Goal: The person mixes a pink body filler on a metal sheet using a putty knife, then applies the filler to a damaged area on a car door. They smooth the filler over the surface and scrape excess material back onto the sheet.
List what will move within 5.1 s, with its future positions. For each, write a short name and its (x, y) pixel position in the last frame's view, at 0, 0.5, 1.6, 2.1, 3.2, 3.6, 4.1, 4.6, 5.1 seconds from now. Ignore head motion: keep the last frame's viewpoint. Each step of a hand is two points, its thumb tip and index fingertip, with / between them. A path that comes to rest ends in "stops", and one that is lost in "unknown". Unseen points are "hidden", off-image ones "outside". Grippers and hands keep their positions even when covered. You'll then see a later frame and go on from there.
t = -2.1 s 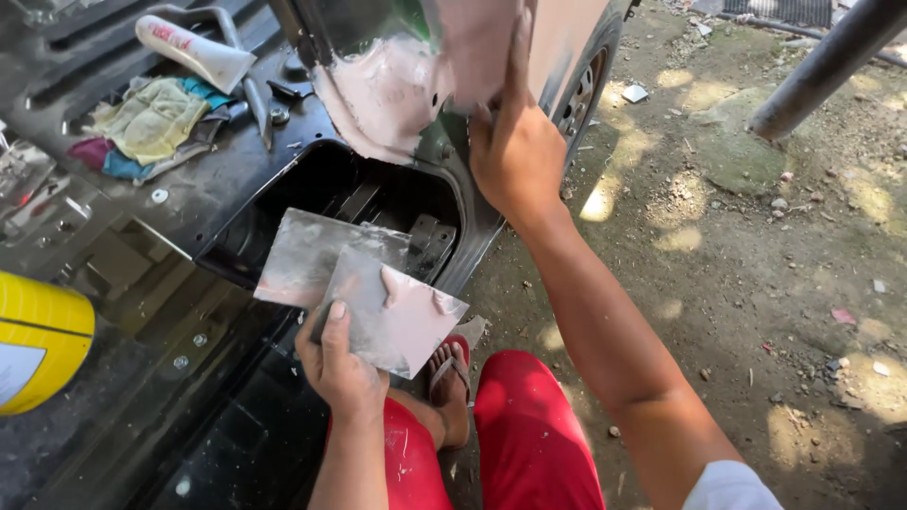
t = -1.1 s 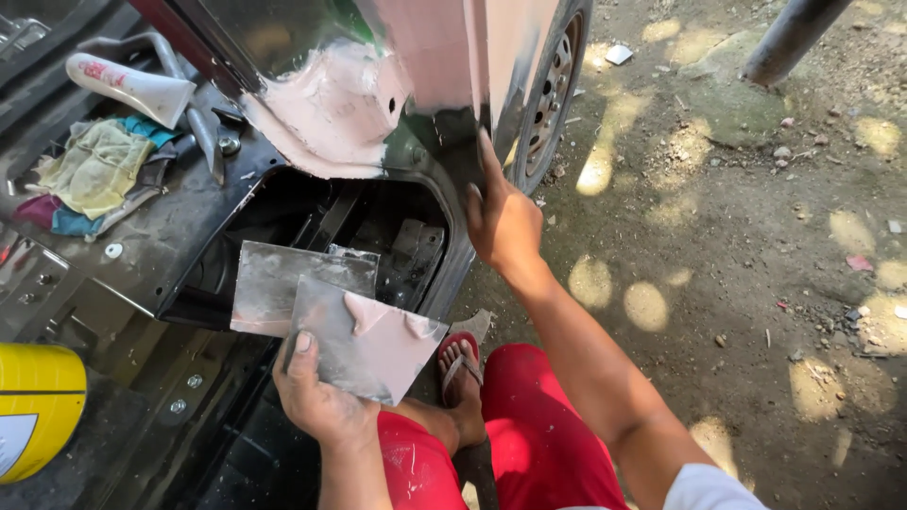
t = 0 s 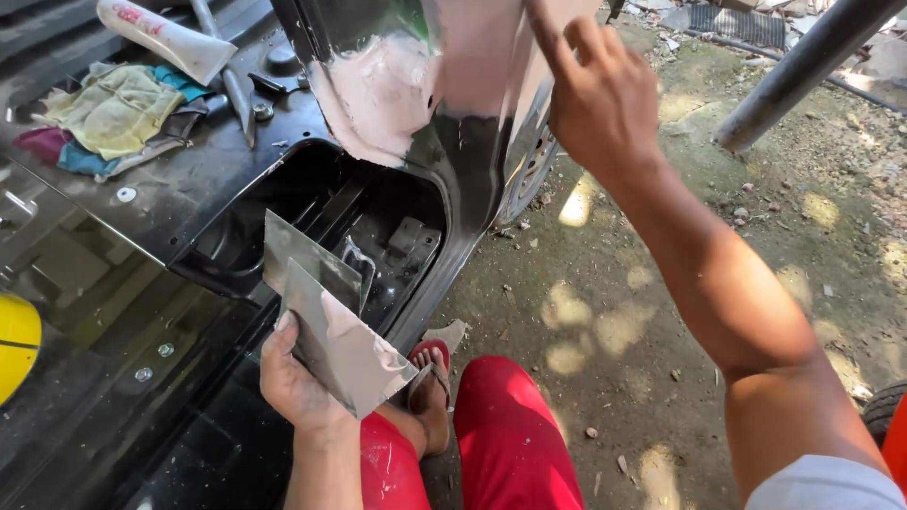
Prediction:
metal sheet with pink filler: (344, 344) (361, 315) (373, 311) (370, 317) (374, 315) stops
grey metal spreader sheet: (309, 258) (282, 268) (291, 274) (287, 279) (294, 275) (305, 265) (301, 267) stops
left hand: (287, 324)/(309, 307) (300, 300)/(315, 296) (319, 319)/(318, 301) (317, 325)/(322, 304) (319, 324)/(316, 311) (337, 301)/(338, 299) (324, 308)/(323, 300) (324, 311)/(319, 306) (321, 315)/(316, 308)
right hand: (570, 72)/(533, 6) (461, 347)/(449, 271) (586, 45)/(529, 6) (565, 132)/(514, 97) outside (463, 341)/(435, 272) (526, 164)/(515, 124) (583, 32)/outside (567, 123)/(513, 87)

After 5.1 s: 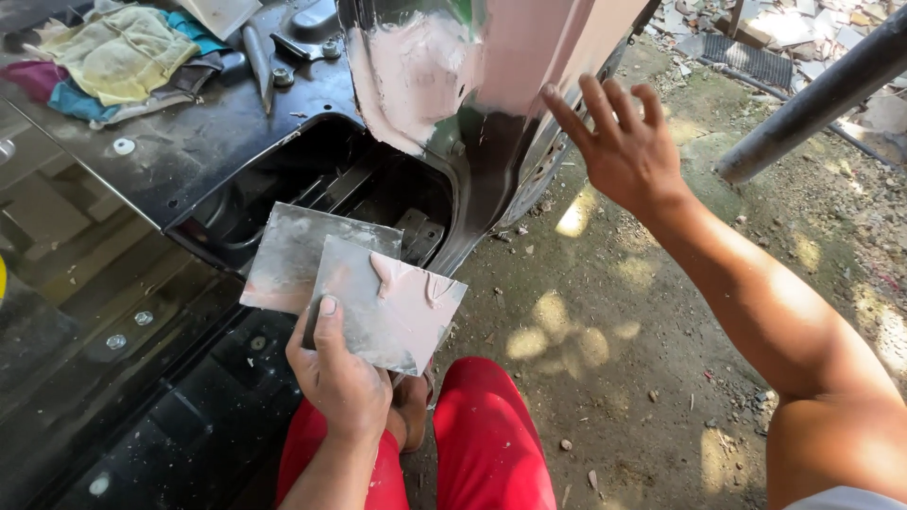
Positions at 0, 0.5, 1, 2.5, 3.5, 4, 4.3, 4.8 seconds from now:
metal sheet with pink filler: (384, 305) (381, 308) (380, 307) (454, 346) (390, 335) (448, 307) (564, 341) (521, 394)
grey metal spreader sheet: (308, 255) (303, 257) (302, 256) (582, 230) (675, 144) (552, 305) (584, 337) (617, 419)
left hand: (328, 305)/(319, 295) (325, 308)/(315, 301) (324, 306)/(313, 297) (436, 322)/(451, 318) (343, 293)/(366, 296) (423, 343)/(423, 321) (572, 408)/(575, 351) (474, 373)/(457, 353)
right hand: (596, 135)/(550, 90) (601, 95)/(553, 76) (634, 45)/(577, 9) (616, 261)/(591, 249) (716, 167)/(706, 149) (575, 300)/(563, 286) (602, 324)/(575, 316) (641, 443)/(607, 410)

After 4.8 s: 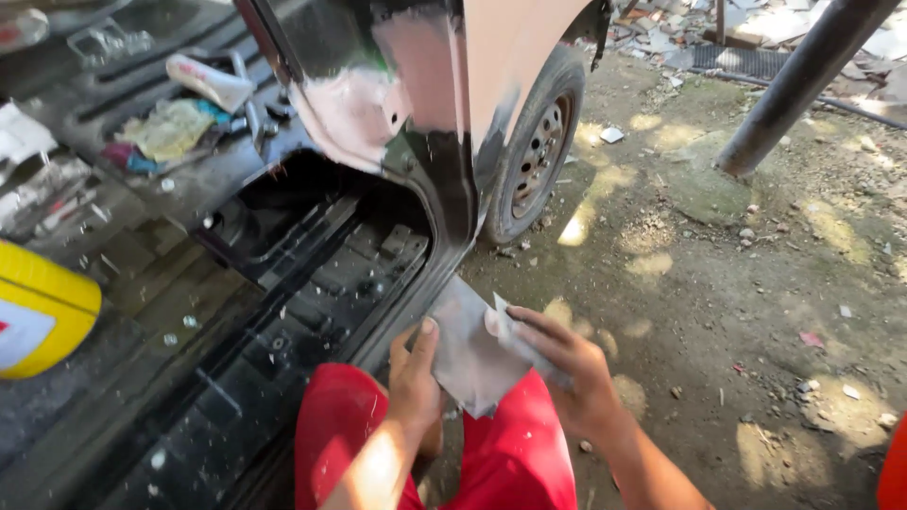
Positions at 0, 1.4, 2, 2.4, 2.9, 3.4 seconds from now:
metal sheet with pink filler: (472, 347) (420, 257) (422, 260) (431, 290) (412, 298) (396, 326)
grey metal spreader sheet: (522, 337) (504, 62) (513, 61) (480, 200) (501, 132) (474, 338)
left hand: (421, 325)/(422, 322) (394, 269)/(387, 261) (394, 272)/(387, 263) (383, 279)/(388, 278) (359, 288)/(363, 290) (392, 382)/(406, 340)
right hand: (544, 356)/(511, 330) (502, 105)/(489, 94) (523, 110)/(502, 94) (525, 203)/(488, 191) (518, 153)/(500, 115) (488, 324)/(478, 310)

